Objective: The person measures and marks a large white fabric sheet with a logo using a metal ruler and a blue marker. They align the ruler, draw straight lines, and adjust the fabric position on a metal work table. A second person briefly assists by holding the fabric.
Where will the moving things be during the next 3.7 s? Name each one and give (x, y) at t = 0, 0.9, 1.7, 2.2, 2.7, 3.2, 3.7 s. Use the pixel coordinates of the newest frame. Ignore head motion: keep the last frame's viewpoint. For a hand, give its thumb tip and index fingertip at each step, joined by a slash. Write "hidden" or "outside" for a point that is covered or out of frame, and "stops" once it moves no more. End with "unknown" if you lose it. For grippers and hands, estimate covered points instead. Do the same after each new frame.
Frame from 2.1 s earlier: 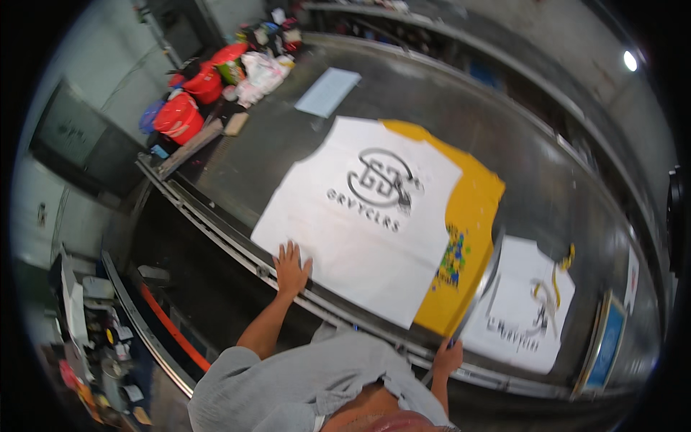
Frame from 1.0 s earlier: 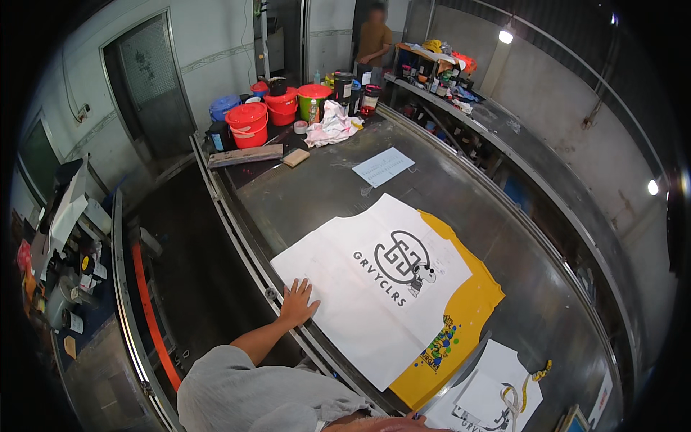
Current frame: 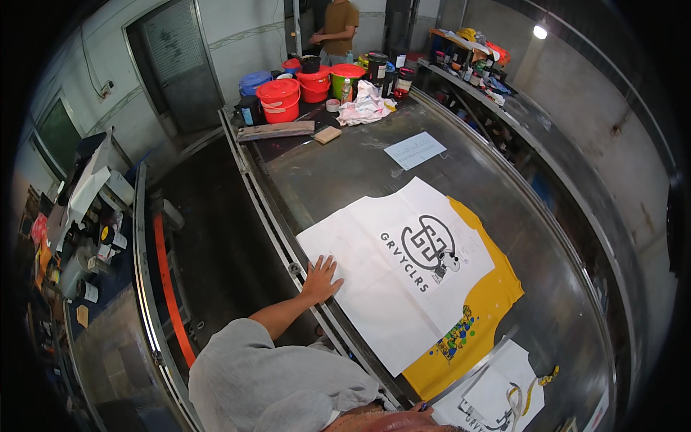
long metal ruler: (466, 378) (460, 383) (462, 376) (458, 376) (457, 381) (446, 390) (448, 391)

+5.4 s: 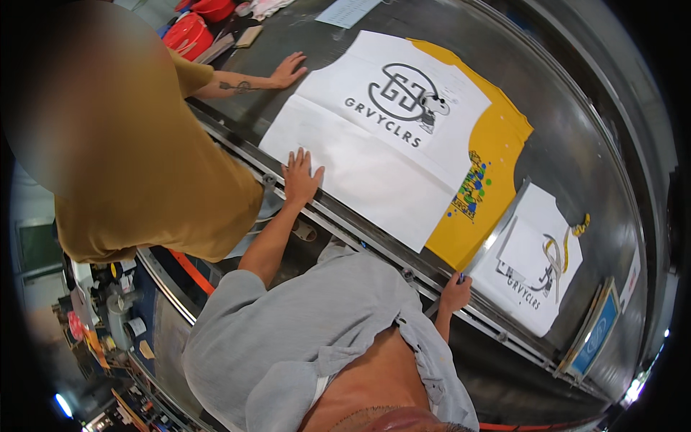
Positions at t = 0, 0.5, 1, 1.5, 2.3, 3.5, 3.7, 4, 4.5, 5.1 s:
long metal ruler: (484, 251) (488, 253) (502, 175) (471, 138) (467, 143) (466, 140) (485, 123) (472, 134) stops
blue marker pen: (461, 279) (475, 281) (528, 249) (515, 174) (515, 172) (515, 167) (519, 164) (517, 166) stops
large white sheet with logo: (378, 134) (378, 131) (385, 118) (380, 126) stops
left hand: (321, 169)/(306, 152) (316, 161)/(304, 152) (366, 127)/(344, 121) (422, 122)/(404, 96) (427, 116)/(411, 94) (448, 141)/(436, 116) (448, 142)/(440, 117) (451, 146)/(442, 119) (443, 151)/(439, 130) (404, 150)/(395, 130)
right hand: (459, 272)/(463, 279) (466, 273)/(465, 275) (518, 242)/(516, 255) (504, 167)/(510, 182) (502, 168)/(512, 183) (502, 164)/(512, 181) (507, 158)/(513, 178) (504, 163)/(512, 179) stops

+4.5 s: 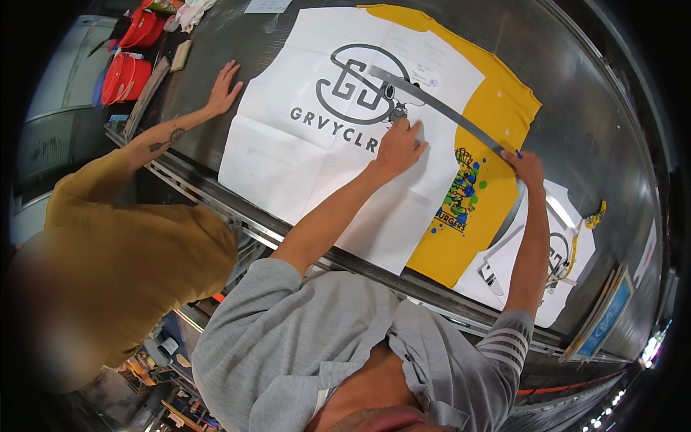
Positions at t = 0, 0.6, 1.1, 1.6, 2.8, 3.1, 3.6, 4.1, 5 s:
long metal ruler: (453, 117) (457, 126) (433, 180) (437, 180) (402, 158) (419, 158) (414, 158) (436, 175) (453, 229)
blue marker pen: (519, 154) (521, 161) (494, 203) (493, 200) (499, 184) (500, 180) (499, 180) (496, 185) (508, 255)
left hand: (425, 149)/(419, 122) (376, 157)/(361, 133) (373, 159)/(355, 133) (372, 158)/(352, 132) (381, 247)/(370, 204) (385, 237)/(378, 196) (379, 234)/(376, 196) (378, 236)/(372, 199) (330, 155)/(329, 128)
right hand: (502, 153)/(515, 167) (504, 160)/(516, 173) (480, 201)/(491, 202) (479, 200)/(491, 198) (480, 194)/(489, 184) (486, 184)/(497, 185) (486, 184)/(497, 187) (482, 187)/(495, 196) (494, 251)/(504, 267)

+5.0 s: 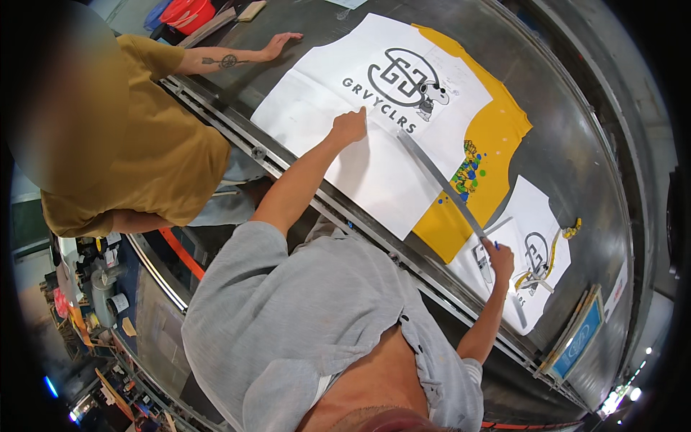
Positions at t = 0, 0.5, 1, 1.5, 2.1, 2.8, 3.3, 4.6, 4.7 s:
long metal ruler: (458, 201) (500, 209) (469, 209) (467, 215) (467, 215) (467, 215) (471, 211) stops
blue marker pen: (497, 245) (477, 244) (457, 243) (418, 82) (424, 134) (427, 209) (440, 263) stops
left hand: (359, 127)/(363, 107) (433, 176)/(438, 160) (357, 190)/(354, 161) (345, 193)/(342, 172) (353, 189)/(351, 169) (347, 186)/(345, 166) (348, 184)/(346, 164) (384, 133)/(377, 104) (383, 134)/(376, 103)
right hand: (485, 240)/(492, 258) (486, 263)/(482, 275) (444, 234)/(459, 232) (413, 91)/(412, 81) (470, 106)/(466, 101) (415, 204)/(414, 211) (436, 258)/(450, 263) stops

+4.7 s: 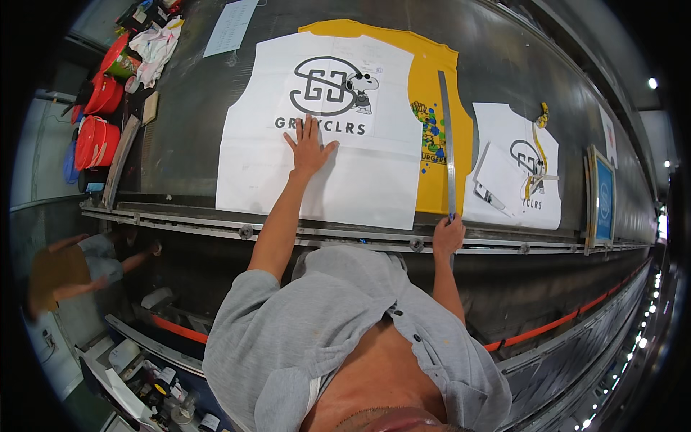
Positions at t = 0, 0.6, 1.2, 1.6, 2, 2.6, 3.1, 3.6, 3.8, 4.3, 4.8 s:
long metal ruler: (450, 158) (450, 158) (450, 156) (449, 156) (449, 156) (450, 154) (449, 157) (455, 155) (453, 133) (254, 80) (241, 282)
blue marker pen: (450, 218) (450, 218) (450, 221) (450, 220) (450, 221) hidden hidden hidden hidden hidden (259, 255)
right hand: (448, 219)/(456, 215) (447, 219)/(455, 215) (447, 220)/(455, 216) (448, 220)/(455, 217) (447, 221)/(455, 217) (454, 211)/(460, 208) (453, 211)/(462, 207) (455, 187)/(463, 185) (441, 167)/(447, 164) (350, 141)/(353, 135) (268, 267)/(263, 257)

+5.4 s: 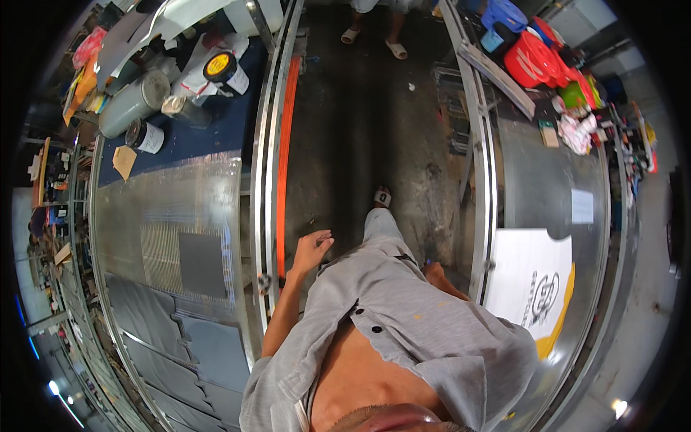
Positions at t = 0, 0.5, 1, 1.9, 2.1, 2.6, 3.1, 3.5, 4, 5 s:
long metal ruler: (423, 165) (412, 125) (385, 58) outside outside outside hidden hidden hidden hidden
blue marker pen: (428, 262) (421, 131) hidden hidden hidden outside outside outside hidden hidden
left hand: (330, 240)/(327, 232) (343, 187)/(341, 195) (340, 74)/(339, 77) (345, 20)/(348, 24) (331, 5)/(332, 8) outside outside outside outside outside
right hand: (424, 269)/(425, 272) (416, 137)/(418, 136) (414, 73)/(417, 75) outside outside outside outside outside outside outside

